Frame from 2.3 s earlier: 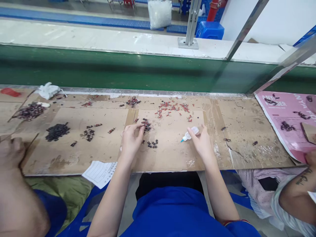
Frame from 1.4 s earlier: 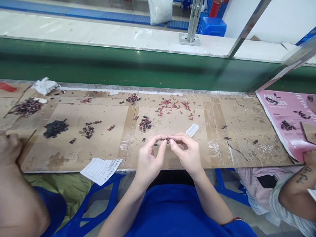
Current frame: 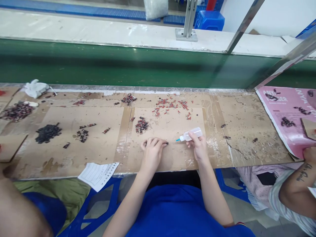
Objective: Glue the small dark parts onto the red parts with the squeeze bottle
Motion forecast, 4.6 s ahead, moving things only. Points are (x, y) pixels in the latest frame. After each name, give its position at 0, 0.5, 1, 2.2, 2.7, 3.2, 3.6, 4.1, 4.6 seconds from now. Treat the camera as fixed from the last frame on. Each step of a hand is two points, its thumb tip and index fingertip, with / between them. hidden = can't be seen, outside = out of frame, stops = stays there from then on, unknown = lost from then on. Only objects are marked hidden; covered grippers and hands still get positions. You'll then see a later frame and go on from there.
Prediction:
white squeeze bottle with teal tip: (192, 135) (185, 139) (184, 139) (194, 137) (197, 131) stops
small dark part: (166, 143) (168, 143) (168, 143) (168, 143) (164, 141) (161, 137) (164, 139) (168, 141) (170, 144)
small red part: hidden hidden hidden hidden hidden (168, 129) (166, 138) (169, 141) (171, 144)
left hand: (163, 143)/(166, 144) (165, 144)/(166, 139) (165, 144)/(167, 143) (165, 144)/(167, 142) (161, 142)/(164, 142) (159, 138)/(161, 136) (163, 140)/(164, 139) (166, 143)/(167, 142) (169, 146)/(169, 145)
right hand: (188, 132)/(188, 138) (179, 138)/(179, 141) (179, 137)/(179, 141) (188, 134)/(190, 136) (181, 112)/(182, 112) (168, 128)/(166, 128) (167, 138)/(165, 139) (169, 142)/(167, 142) (172, 145)/(171, 142)

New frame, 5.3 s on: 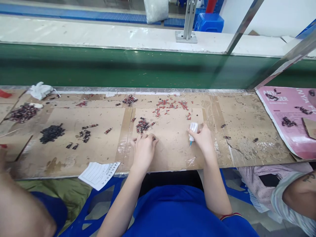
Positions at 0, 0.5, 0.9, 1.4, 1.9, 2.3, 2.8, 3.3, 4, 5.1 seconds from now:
white squeeze bottle with teal tip: (193, 131) (198, 136) (187, 139) (185, 139) (184, 139) (186, 138) (193, 135) stops
small dark part: (154, 139) (170, 143) (168, 144) (168, 144) (168, 144) (168, 144) (165, 141) (167, 140) (168, 142) (169, 143)
small red part: hidden hidden hidden hidden hidden hidden hidden (189, 116) (169, 141) (170, 143)
left hand: (156, 140)/(157, 142) (168, 144)/(171, 145) (166, 146)/(168, 140) (166, 146)/(168, 142) (166, 146)/(168, 142) (166, 145)/(168, 143) (162, 143)/(165, 143) (163, 142)/(167, 142) (166, 143)/(168, 143) (168, 145)/(169, 143)
right hand: (189, 130)/(198, 124) (195, 130)/(195, 137) (182, 135)/(183, 143) (180, 136)/(180, 141) (180, 135)/(180, 141) (183, 135)/(183, 141) (195, 120)/(198, 118) (187, 119)/(184, 119) (170, 142)/(168, 142) (172, 144)/(169, 146)

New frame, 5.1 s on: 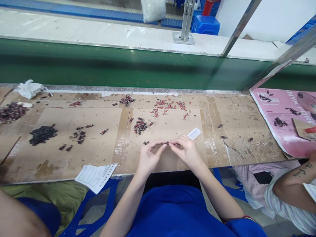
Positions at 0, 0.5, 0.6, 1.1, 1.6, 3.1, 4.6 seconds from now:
white squeeze bottle with teal tip: (194, 134) (192, 136) (192, 135) (194, 134) (198, 136) (181, 141) (191, 133)
small dark part: (167, 143) (147, 128) hidden hidden hidden hidden hidden
small red part: (168, 143) (147, 128) hidden hidden hidden hidden hidden
small dark part: hidden hidden hidden (151, 146) (167, 147) (163, 147) (161, 149)
left hand: (166, 145)/(167, 143) (148, 130)/(149, 129) (144, 126)/(145, 125) (146, 144)/(155, 146) (161, 146)/(168, 149) (161, 149)/(162, 148) (157, 148)/(162, 150)
right hand: (170, 144)/(168, 146) (192, 130)/(198, 129) (191, 131)/(199, 131) (188, 134)/(191, 134) (195, 131)/(196, 137) (177, 139)/(177, 143) (168, 108)/(164, 108)

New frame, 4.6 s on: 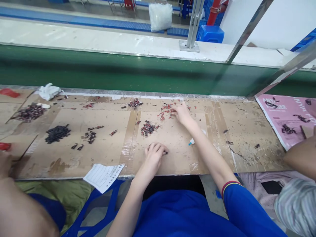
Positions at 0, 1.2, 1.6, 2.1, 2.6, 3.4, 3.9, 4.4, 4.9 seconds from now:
white squeeze bottle with teal tip: (195, 139) (195, 139) (195, 139) (195, 139) (197, 136) (194, 143) (188, 145) stops
small dark part: (165, 152) (170, 145) (172, 144) (161, 136) hidden hidden hidden hidden hidden
small red part: hidden (171, 144) (172, 144) (161, 136) hidden hidden hidden hidden hidden
small dark part: hidden hidden hidden hidden (157, 150) (170, 152) stops
left hand: (162, 151)/(167, 154) (171, 147)/(171, 144) (173, 148)/(172, 145) (160, 138)/(160, 137) (156, 148)/(159, 146) (167, 154)/(169, 151) (167, 153)/(168, 150) (167, 153)/(168, 152) (166, 153)/(168, 152)
right hand: (173, 112)/(170, 112) (172, 144)/(171, 144) (174, 146)/(172, 146) (183, 140)/(184, 135) (190, 135)/(198, 131) (190, 140)/(191, 146) (183, 143)/(183, 147) stops

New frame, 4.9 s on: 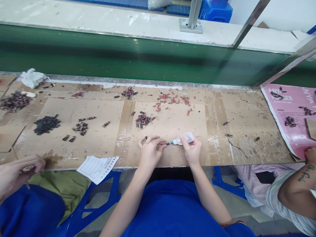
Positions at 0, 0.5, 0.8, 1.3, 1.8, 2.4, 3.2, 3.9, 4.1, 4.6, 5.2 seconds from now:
white squeeze bottle with teal tip: (185, 139) (194, 129) (194, 125) (194, 125) (194, 125) (194, 125) (189, 125) (186, 134) stops
small dark part: (167, 144) (167, 143) (164, 141) (161, 136) (167, 144) (169, 150) hidden hidden hidden hidden hidden
small red part: hidden hidden (168, 109) (164, 135) (168, 144) (170, 150) hidden hidden hidden hidden hidden
small dark part: hidden hidden hidden hidden hidden hidden (147, 138) (168, 139) stops
left hand: (164, 145)/(166, 144) (163, 143)/(168, 144) (161, 142)/(164, 142) (159, 139)/(161, 137) (167, 147)/(169, 147) (171, 150)/(171, 151) (142, 135)/(150, 135) (166, 140)/(168, 138) stops
right hand: (180, 136)/(181, 139) (192, 120)/(202, 116) (169, 108)/(169, 107) (167, 137)/(162, 139) (174, 146)/(168, 148) (174, 152)/(169, 153) (184, 125)/(191, 121) (182, 131)/(182, 137) (181, 131)/(181, 137) stops

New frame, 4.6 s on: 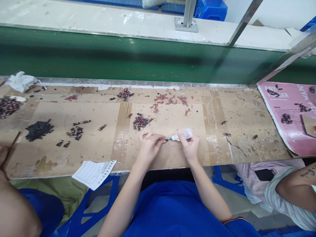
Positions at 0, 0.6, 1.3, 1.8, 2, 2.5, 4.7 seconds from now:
white squeeze bottle with teal tip: (183, 135) (183, 136) (191, 133) stops
small dark part: (166, 140) (167, 140) (166, 139) (165, 137) (165, 136) (167, 139) (152, 128)
small red part: hidden hidden hidden hidden (191, 108) (169, 138) (153, 129)
left hand: (164, 141)/(165, 140) (165, 140)/(165, 140) (163, 140)/(166, 141) (162, 140)/(164, 139) (164, 139)/(164, 138) (165, 140)/(167, 138) (152, 130)/(150, 127)
right hand: (179, 133)/(178, 137) (178, 133)/(178, 137) (187, 126)/(192, 127) (188, 111)/(187, 112) (189, 109)/(187, 110) (176, 142)/(166, 141) (188, 162)/(184, 149)

